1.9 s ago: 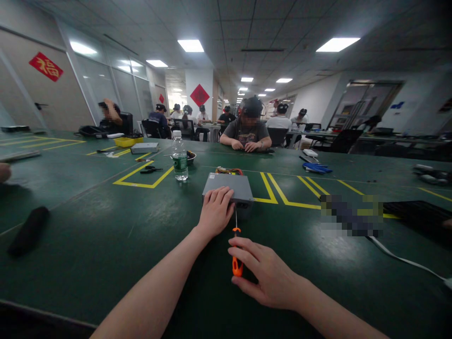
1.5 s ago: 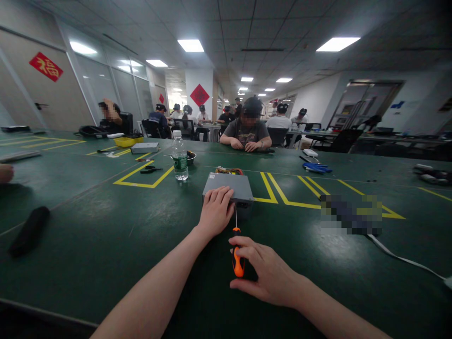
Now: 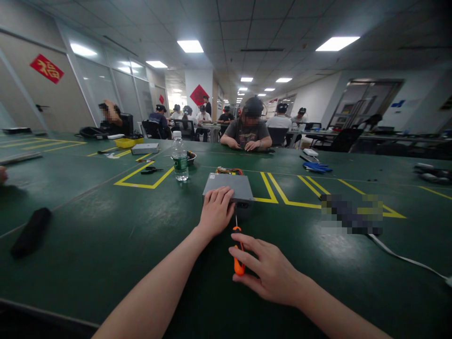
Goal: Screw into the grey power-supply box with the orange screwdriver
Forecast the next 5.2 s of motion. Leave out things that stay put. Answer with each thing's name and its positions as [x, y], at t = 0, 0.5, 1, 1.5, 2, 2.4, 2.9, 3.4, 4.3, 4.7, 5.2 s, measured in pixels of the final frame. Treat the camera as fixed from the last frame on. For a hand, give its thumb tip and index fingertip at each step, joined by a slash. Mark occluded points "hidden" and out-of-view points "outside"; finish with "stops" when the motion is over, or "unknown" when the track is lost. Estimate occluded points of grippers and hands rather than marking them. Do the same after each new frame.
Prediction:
orange and black screwdriver: [238, 246] [249, 247] [261, 244] [257, 245] [255, 248] [255, 248] [258, 244] [257, 245] stops
right hand: [238, 275]/[231, 251] [249, 275]/[245, 254] [262, 265]/[256, 248] [257, 268]/[249, 247] [250, 274]/[244, 254] [251, 277]/[244, 262] [258, 270]/[249, 249] [254, 274]/[251, 253] [253, 278]/[252, 253] [250, 279]/[251, 256] [250, 279]/[254, 260]

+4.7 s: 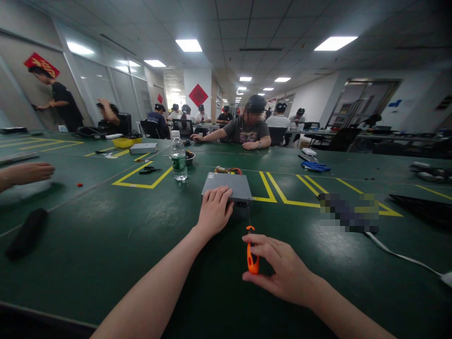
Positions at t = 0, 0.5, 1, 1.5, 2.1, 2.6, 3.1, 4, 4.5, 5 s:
right hand: [248, 278]/[249, 255] [248, 278]/[252, 259] [247, 277]/[246, 252] [247, 277]/[242, 251] [249, 273]/[240, 253] [246, 278]/[247, 252] [249, 268]/[243, 249] [250, 271]/[242, 249] [251, 270]/[246, 249] [250, 271]/[251, 250]

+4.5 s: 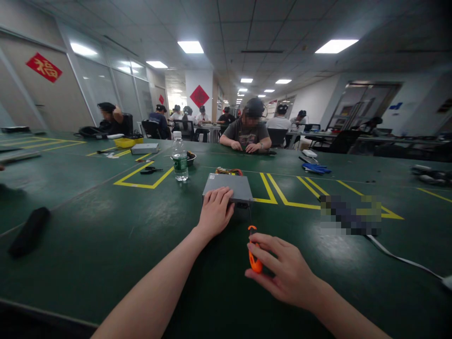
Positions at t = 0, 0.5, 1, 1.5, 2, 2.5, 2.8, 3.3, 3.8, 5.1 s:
orange and black screwdriver: [254, 245] [256, 245] [255, 245] [257, 245] [245, 245] [238, 246] [241, 245] [237, 247] stops
right hand: [252, 271]/[248, 249] [251, 272]/[252, 251] [253, 271]/[251, 249] [254, 269]/[252, 249] [243, 272]/[241, 250] [236, 273]/[231, 256] [238, 272]/[235, 257] [234, 280]/[231, 261] [234, 277]/[233, 262] [236, 275]/[229, 259]

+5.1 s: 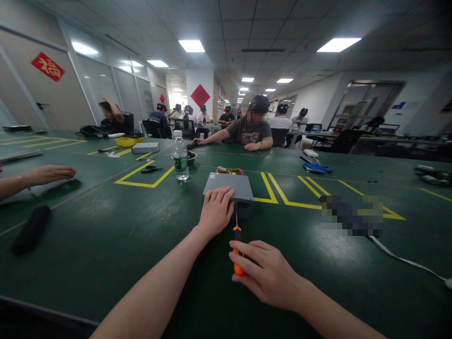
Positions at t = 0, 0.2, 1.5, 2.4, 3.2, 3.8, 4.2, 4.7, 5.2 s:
right hand: [236, 274]/[230, 258] [235, 278]/[232, 258] [236, 277]/[235, 258] [235, 277]/[235, 262] [236, 278]/[230, 257] [236, 279]/[238, 258] [237, 278]/[236, 257] [238, 279]/[239, 255] [236, 279]/[240, 258]

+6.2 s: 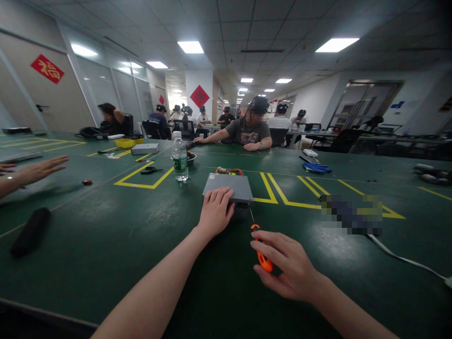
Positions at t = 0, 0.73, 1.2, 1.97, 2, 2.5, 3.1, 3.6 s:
orange and black screwdriver: [261, 245] [264, 240] [259, 248] [265, 245] [265, 245] [253, 248] [252, 246] [256, 244]
right hand: [259, 265]/[252, 247] [263, 264]/[249, 252] [261, 288]/[253, 268] [260, 264]/[257, 253] [259, 265]/[259, 253] [253, 281]/[251, 258] [251, 276]/[241, 253] [257, 273]/[244, 251]

